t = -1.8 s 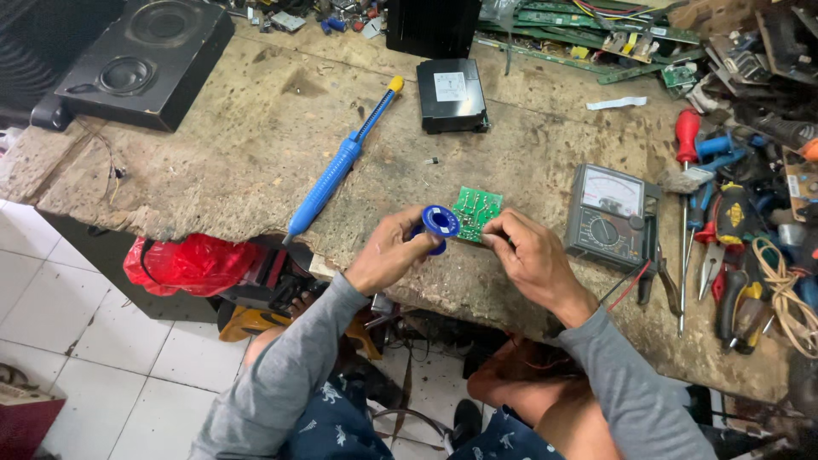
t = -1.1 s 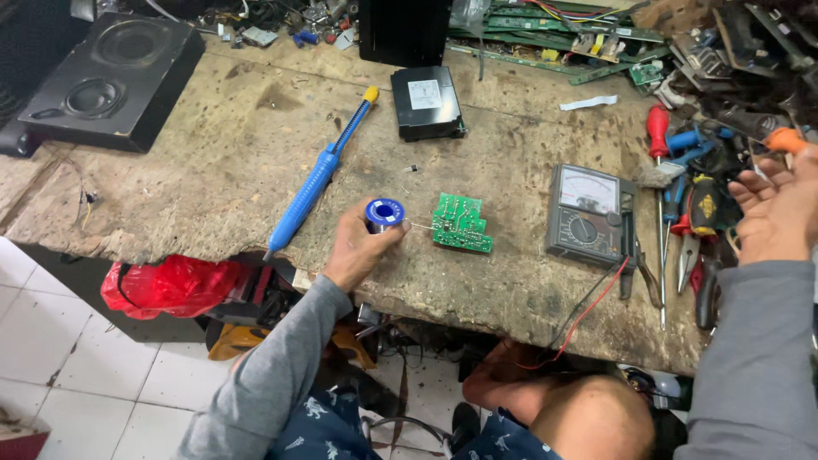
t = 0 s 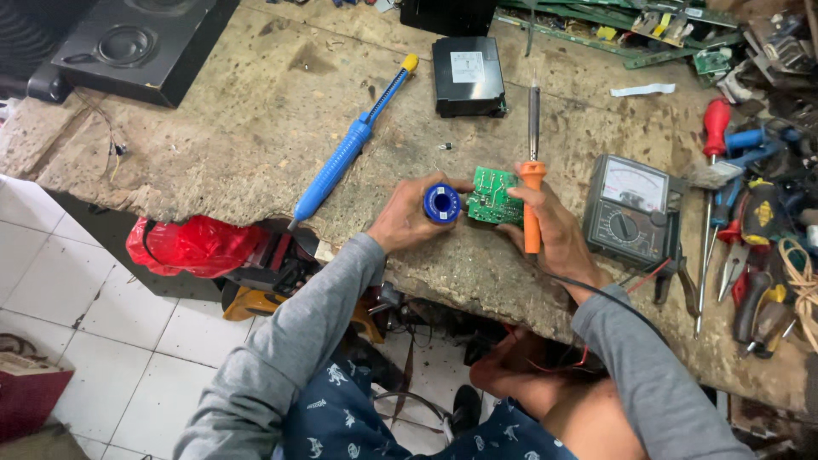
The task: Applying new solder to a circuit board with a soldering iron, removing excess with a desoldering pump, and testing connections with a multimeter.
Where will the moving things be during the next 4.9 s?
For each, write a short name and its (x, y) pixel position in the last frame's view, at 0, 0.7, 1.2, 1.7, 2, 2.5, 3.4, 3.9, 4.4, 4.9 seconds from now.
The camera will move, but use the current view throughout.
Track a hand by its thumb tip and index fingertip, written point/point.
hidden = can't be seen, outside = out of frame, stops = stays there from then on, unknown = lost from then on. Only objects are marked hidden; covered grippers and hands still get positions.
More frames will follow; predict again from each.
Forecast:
orange-handled soldering iron: (532, 172) (587, 261) (572, 260) (567, 260) (563, 256) (560, 260) (559, 262) (565, 266) (562, 262) (558, 262)
right hand: (499, 227)/(508, 187) (622, 267)/(609, 256) (597, 273)/(588, 258) (591, 272)/(584, 255) (587, 272)/(581, 256) (578, 277)/(576, 261) (579, 276)/(578, 262) (587, 278)/(585, 263) (584, 276)/(581, 261) (580, 276)/(577, 261)

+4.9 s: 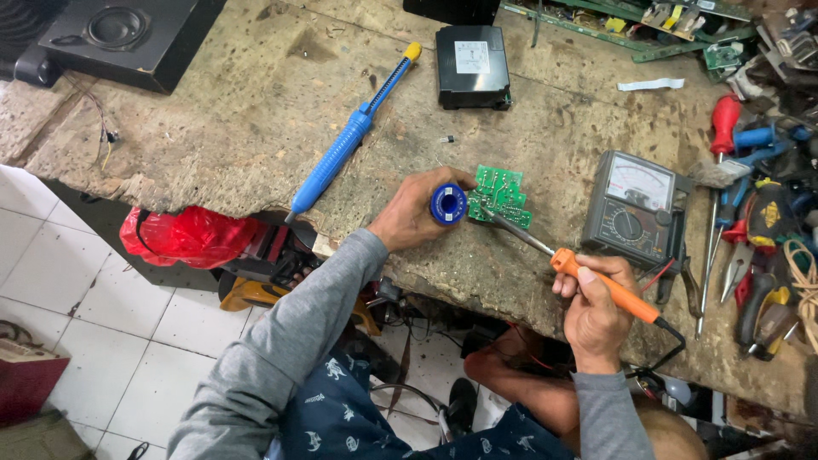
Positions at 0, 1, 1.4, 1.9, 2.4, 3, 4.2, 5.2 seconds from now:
blue solder wire spool: (449, 204) (448, 202) (450, 200) (454, 201) (455, 200) hidden (382, 164) (382, 164)
orange-handled soldering iron: (564, 261) (566, 262) (573, 257) (568, 255) (579, 236) (576, 222) (594, 224) (586, 230)
left hand: (462, 217)/(462, 195) (460, 214)/(460, 195) (464, 212)/(460, 194) (470, 212)/(464, 194) (471, 210)/(463, 193) (439, 168)/(409, 114) (477, 178)/(484, 159) (476, 179)/(481, 159)
right hand: (584, 274)/(581, 258) (583, 276)/(582, 262) (591, 271)/(590, 256) (587, 268)/(585, 253) (604, 241)/(596, 231) (602, 220)/(598, 223) (617, 240)/(612, 224) (607, 244)/(603, 229)

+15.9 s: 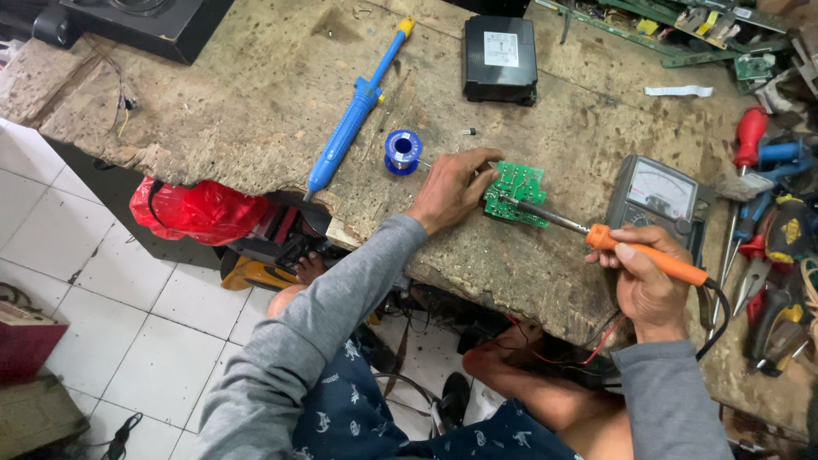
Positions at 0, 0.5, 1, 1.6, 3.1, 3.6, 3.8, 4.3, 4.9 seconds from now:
orange-handled soldering iron: (601, 238) (602, 237) (595, 243) (596, 241) (634, 246) (650, 243) (644, 233) (666, 236) (663, 284)
blue and yellow desoldering pump: (360, 107) (360, 107) (360, 107) (360, 107) (360, 107) (357, 106) (355, 111) (292, 108) (449, 329)
left hand: (496, 170)/(502, 156) (496, 171)/(502, 157) (495, 170)/(500, 157) (495, 170)/(501, 157) (495, 162)/(500, 140) (356, 112)/(331, 84) (365, 130)/(340, 116) (306, 113)/(262, 62) (458, 329)/(483, 299)
right hand: (622, 251)/(621, 239) (625, 251)/(622, 239) (617, 256)/(614, 243) (620, 255)/(616, 242) (661, 273)/(660, 253) (670, 278)/(671, 254) (652, 275)/(660, 246) (668, 284)/(674, 248) (682, 371)/(666, 309)

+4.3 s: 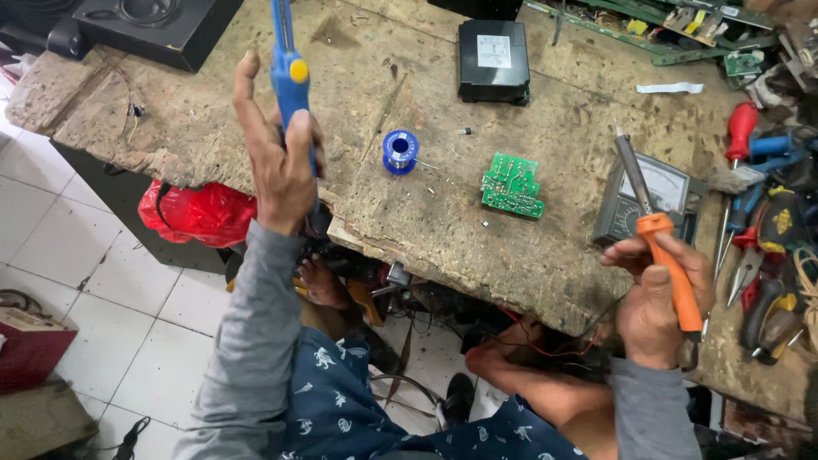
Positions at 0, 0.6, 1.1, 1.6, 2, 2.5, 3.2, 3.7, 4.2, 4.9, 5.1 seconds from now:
orange-handled soldering iron: (654, 226) (648, 269) (675, 251) (594, 241) (589, 243) (586, 241) (586, 241) (695, 253) (571, 259) (583, 155) (613, 197)
blue and yellow desoldering pump: (294, 109) (447, 322) (447, 299) (425, 118) (446, 128) (451, 127) (483, 139) (464, 199) (475, 302) (381, 145) (420, 140)
left hand: (307, 113)/(265, 66) (456, 321)/(479, 291) (472, 315)/(490, 272) (425, 100)/(431, 69) (460, 112)/(451, 82) (467, 114)/(457, 83) (513, 136)/(490, 102) (512, 218)/(494, 176) (528, 298)/(538, 282) (378, 155)/(388, 97) (418, 142)/(420, 100)
right hand: (656, 272)/(664, 238) (667, 350)/(653, 294) (713, 286)/(688, 260) (620, 248)/(615, 243) (612, 250)/(606, 245) (611, 247)/(604, 244) (612, 250)/(604, 239) (739, 288)/(721, 258) (596, 326)/(590, 281) (548, 193)/(568, 170) (605, 232)/(613, 209)

